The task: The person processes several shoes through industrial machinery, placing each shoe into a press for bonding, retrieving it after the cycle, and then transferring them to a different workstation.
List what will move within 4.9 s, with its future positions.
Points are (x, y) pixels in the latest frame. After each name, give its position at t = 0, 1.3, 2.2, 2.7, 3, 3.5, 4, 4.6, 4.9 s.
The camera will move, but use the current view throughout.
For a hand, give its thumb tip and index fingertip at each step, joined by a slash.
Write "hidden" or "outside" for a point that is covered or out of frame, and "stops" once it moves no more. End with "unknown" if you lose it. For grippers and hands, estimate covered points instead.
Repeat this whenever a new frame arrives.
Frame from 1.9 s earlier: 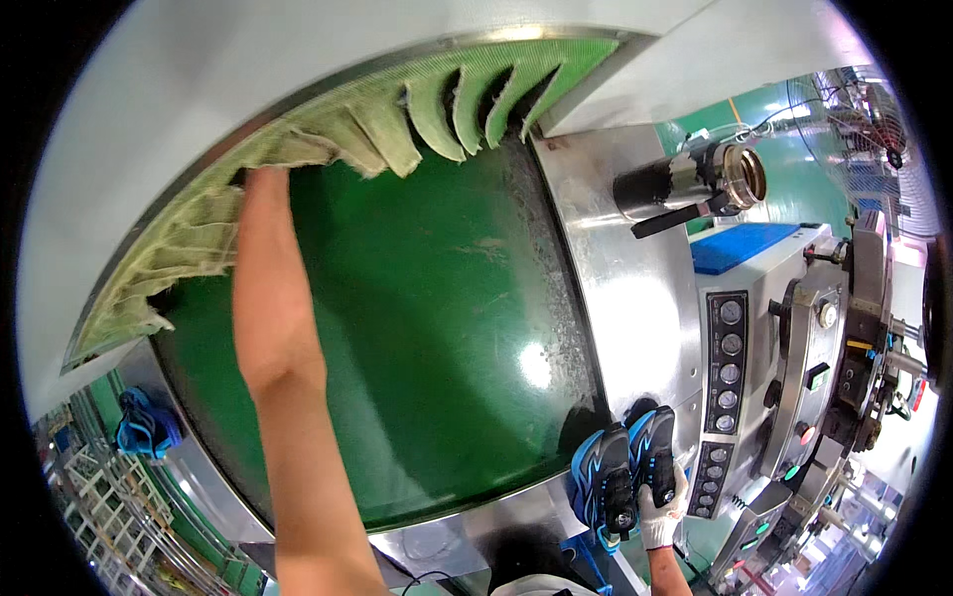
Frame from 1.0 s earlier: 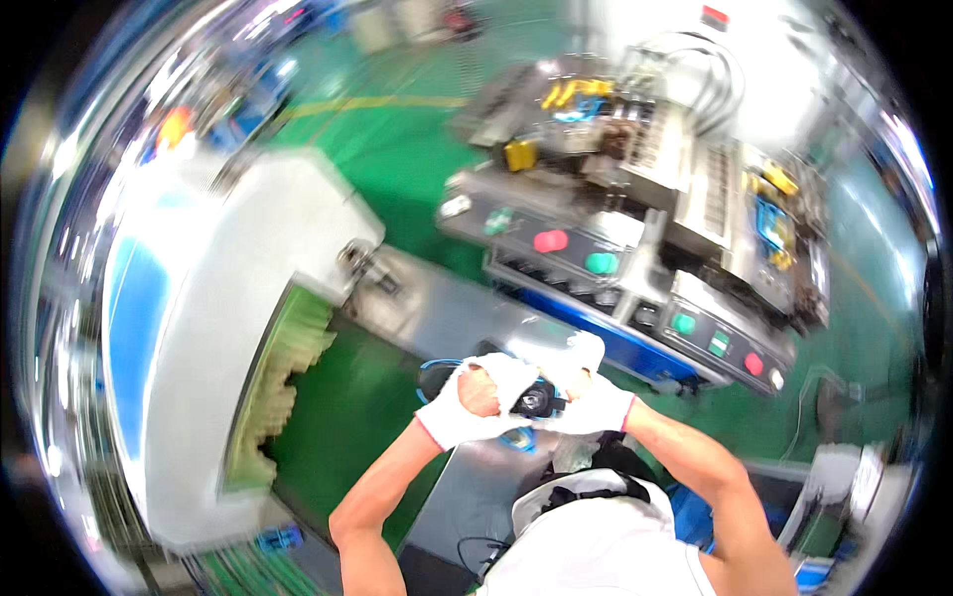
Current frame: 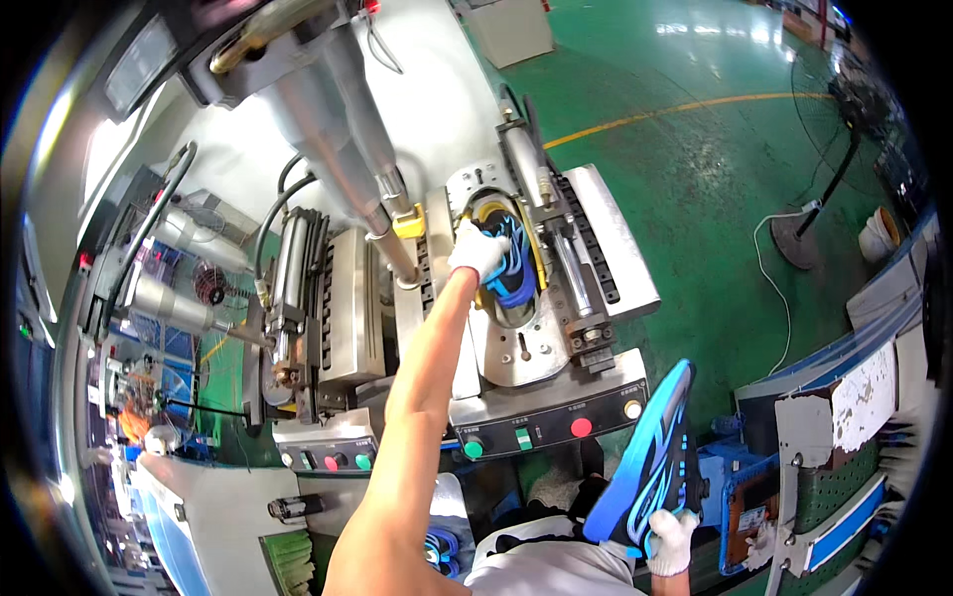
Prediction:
black and blue sneaker: (441, 541) (441, 541) (414, 514) (628, 545) (820, 524) (861, 473) hidden hidden hidden
black and blue sneaker: (652, 462) (473, 253) stops
black and blue sneaker: (506, 258) (416, 502) (456, 514) (675, 571) outside hidden hidden hidden hidden
left hand: (507, 242)/(475, 232) (446, 512)/(421, 513) (436, 527)/(419, 520) (597, 574)/(591, 533) (786, 537)/(813, 488) (814, 514)/(829, 485) outside (331, 571)/(329, 574) (312, 579)/(310, 581)
right hand: (653, 516)/(669, 522) (453, 440)/(429, 395) (474, 513)/(498, 482) (674, 585)/(703, 561) outside unknown

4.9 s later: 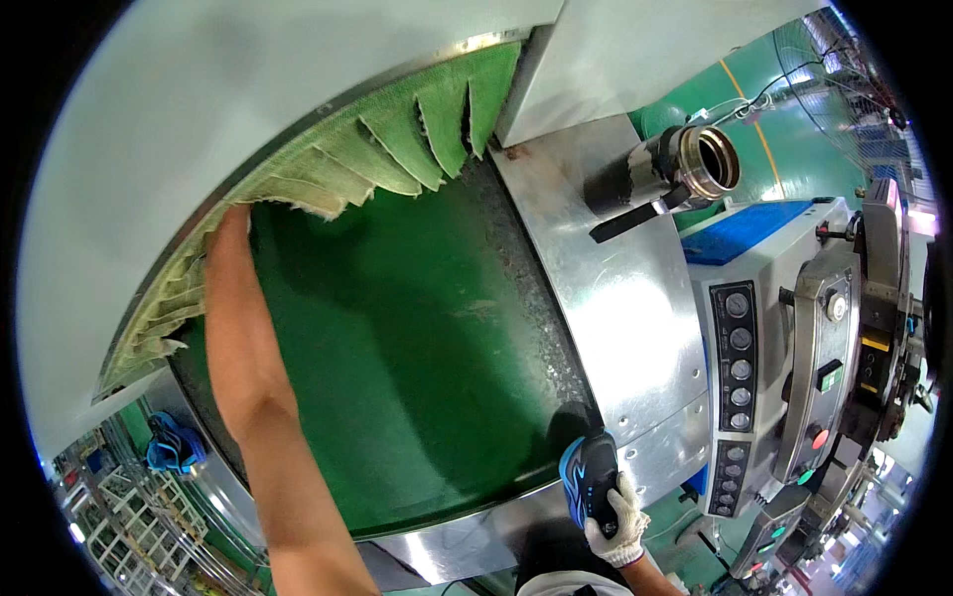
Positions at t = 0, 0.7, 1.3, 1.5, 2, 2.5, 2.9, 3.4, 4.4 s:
black and blue sneaker: (897, 346) (897, 346) (897, 346) (897, 346) (865, 299) (914, 373) (612, 513) (510, 520) (558, 513)
black and blue sneaker: hidden (397, 328) (702, 535) (797, 538) (822, 528) (863, 475) (857, 305) (834, 269) hidden
left hand: (271, 151)/(257, 142) (374, 348)/(365, 321) (660, 575)/(688, 530) (795, 515)/(820, 474) (856, 313)/(868, 271) (908, 377)/(925, 338) (595, 527)/(558, 528) (541, 511)/(493, 510) (223, 283)/(209, 277)
right hand: (589, 519)/(612, 492) (581, 504)/(603, 475) (693, 525)/(666, 518) (767, 548)/(777, 509) (794, 563)/(802, 521) (837, 506)/(838, 486) (852, 297)/(853, 296) (856, 256)/(851, 252) (690, 524)/(718, 502)

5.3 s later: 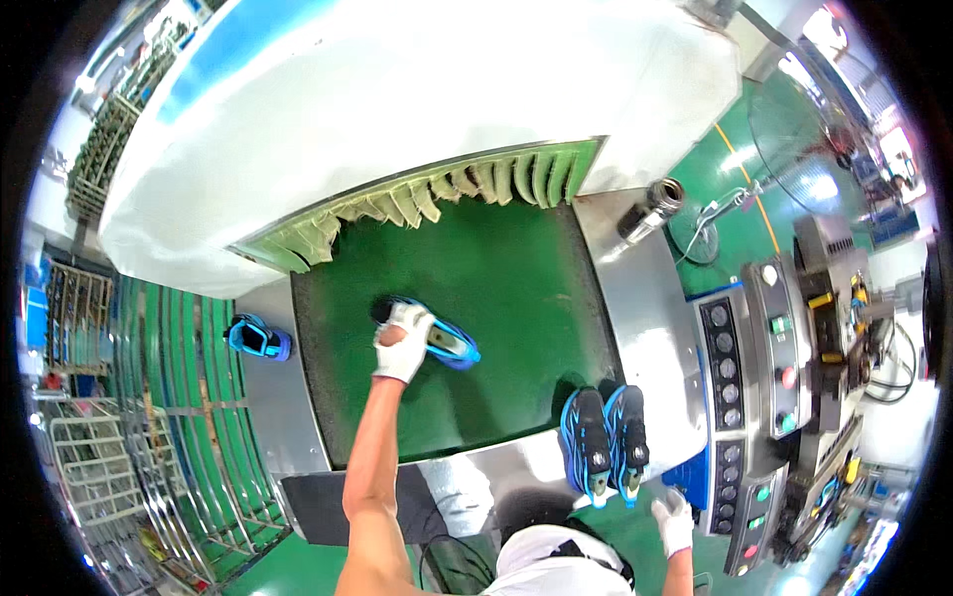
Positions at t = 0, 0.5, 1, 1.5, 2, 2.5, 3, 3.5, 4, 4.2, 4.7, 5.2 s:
black and blue sneaker: (853, 494) (853, 494) (831, 499) (836, 489) (768, 505) (531, 457) (561, 450) stops
black and blue sneaker: (429, 332) (819, 491) outside outside (828, 486) (821, 479) (837, 498) stops
black and blue sneaker: hidden hidden hidden hidden hidden hidden hidden hidden hidden hidden (483, 295) (672, 415)
left hand: (431, 319)/(425, 316) (776, 532)/(788, 525) (828, 499)/(837, 468) (841, 487)/(849, 462) (746, 517)/(764, 485) (526, 476)/(497, 464) (553, 408)/(539, 386) (460, 167)/(450, 159) (450, 183)/(445, 176) (449, 185)/(444, 179) (477, 294)/(475, 292) (636, 451)/(638, 372)
right hand: (653, 508)/(672, 491) (734, 509)/(757, 490) outside outside (824, 473)/(821, 473) (822, 457)/(828, 459) (744, 483)/(760, 467) (674, 441)/(665, 450) (677, 446)/(672, 453) (683, 446)/(678, 450) (720, 447)/(712, 438) (738, 459)/(721, 431)

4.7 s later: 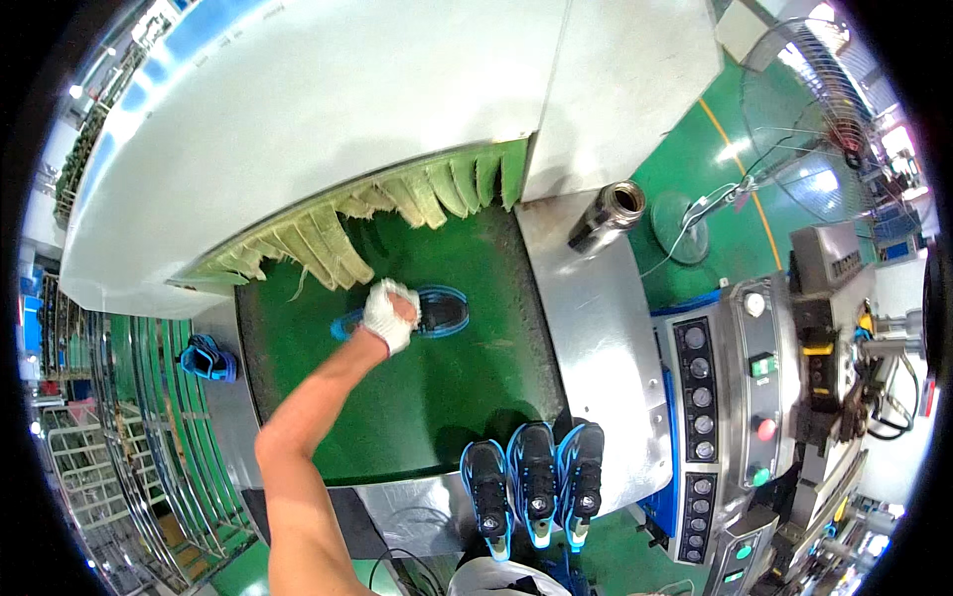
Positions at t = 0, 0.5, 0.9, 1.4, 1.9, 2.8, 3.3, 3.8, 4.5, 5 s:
black and blue sneaker: (863, 350) (863, 350) (863, 350) (863, 350) (863, 350) (863, 350) (845, 343) (789, 391) (412, 502) (438, 484)
black and blue sneaker: (410, 313) (594, 491) (742, 515) (780, 537) (782, 522) (754, 523) (772, 536) (833, 341) (795, 309) (847, 335)
left hand: (403, 313)/(401, 310) (546, 524)/(556, 436) (722, 527)/(746, 476) (672, 512)/(675, 481) (624, 476)/(622, 448) (825, 354)/(835, 336) (842, 333)/(852, 307) (729, 396)/(749, 351) (437, 488)/(402, 475) (463, 501)/(421, 486)
right hand: (666, 510)/(662, 491) (677, 538)/(665, 498) (738, 557)/(737, 516) (773, 567)/(777, 542) (774, 566)/(778, 538) (730, 568)/(734, 545) (758, 573)/(762, 551) (846, 347)/(844, 341) (818, 298)/(815, 296) (801, 401)/(827, 374)

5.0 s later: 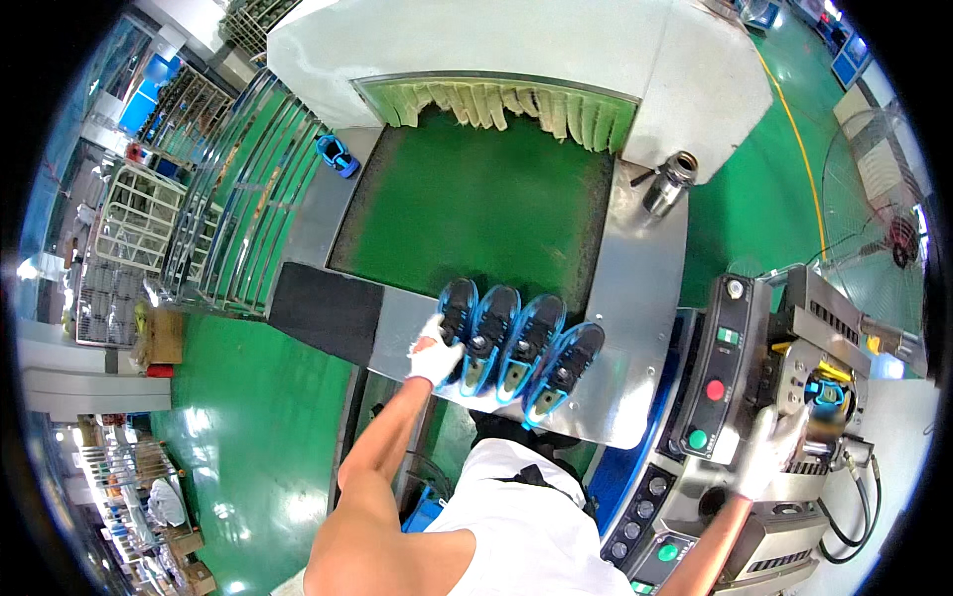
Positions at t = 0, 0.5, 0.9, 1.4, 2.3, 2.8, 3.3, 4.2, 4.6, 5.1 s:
black and blue sneaker: (564, 371) (564, 371) (564, 371) (564, 371) (564, 371) (564, 371) (564, 371) (564, 371) (564, 371) (590, 367)
black and blue sneaker: outside outside outside outside outside outside (728, 587) (584, 392) (603, 405) (612, 400)
black and blue sneaker: hidden hidden hidden hidden (659, 430) outside outside (728, 589) outside outside
left hand: (461, 348)/(437, 318) (451, 226)/(453, 215) (450, 93)/(443, 88) (443, 103)/(436, 97) (605, 466)/(620, 464) outside/(736, 585) (729, 591)/(734, 578) (571, 418)/(563, 375) (572, 425)/(582, 392) (577, 404)/(589, 368)
right hand: (775, 407)/(807, 405) (639, 424)/(677, 426) (566, 414)/(601, 420) (567, 419)/(599, 423) (585, 425)/(617, 420) outside outside (730, 576)/(726, 579) (650, 516)/(689, 518) (572, 413)/(592, 419)

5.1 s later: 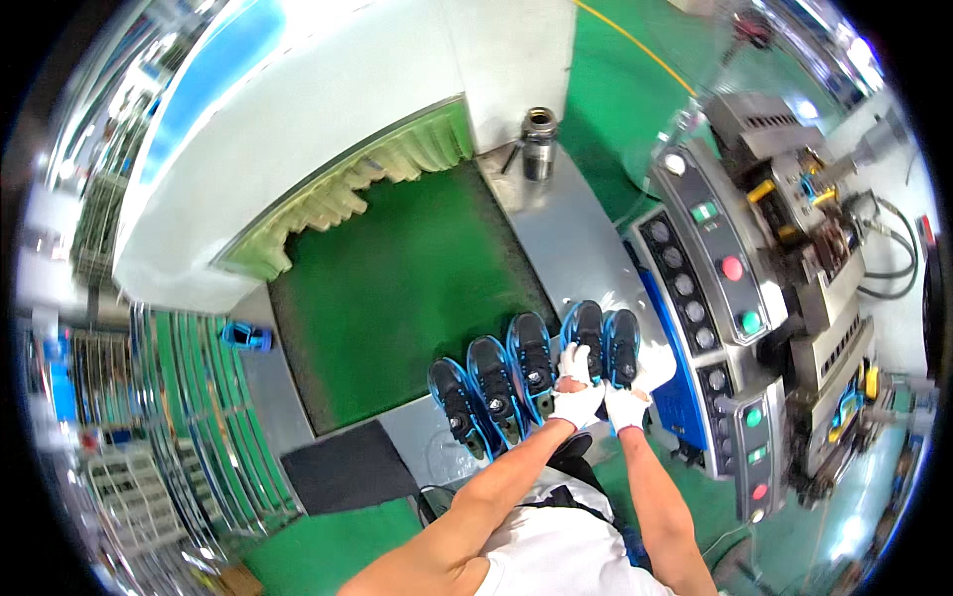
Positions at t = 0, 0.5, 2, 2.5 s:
black and blue sneaker: (582, 344) (636, 428) outside outside
black and blue sneaker: (621, 352) (649, 482) outside outside
left hand: (598, 380)/(582, 346) (619, 452)/(637, 416) outside outside
right hand: (600, 388)/(618, 377) (633, 488)/(633, 492) (421, 594)/(418, 589) outside

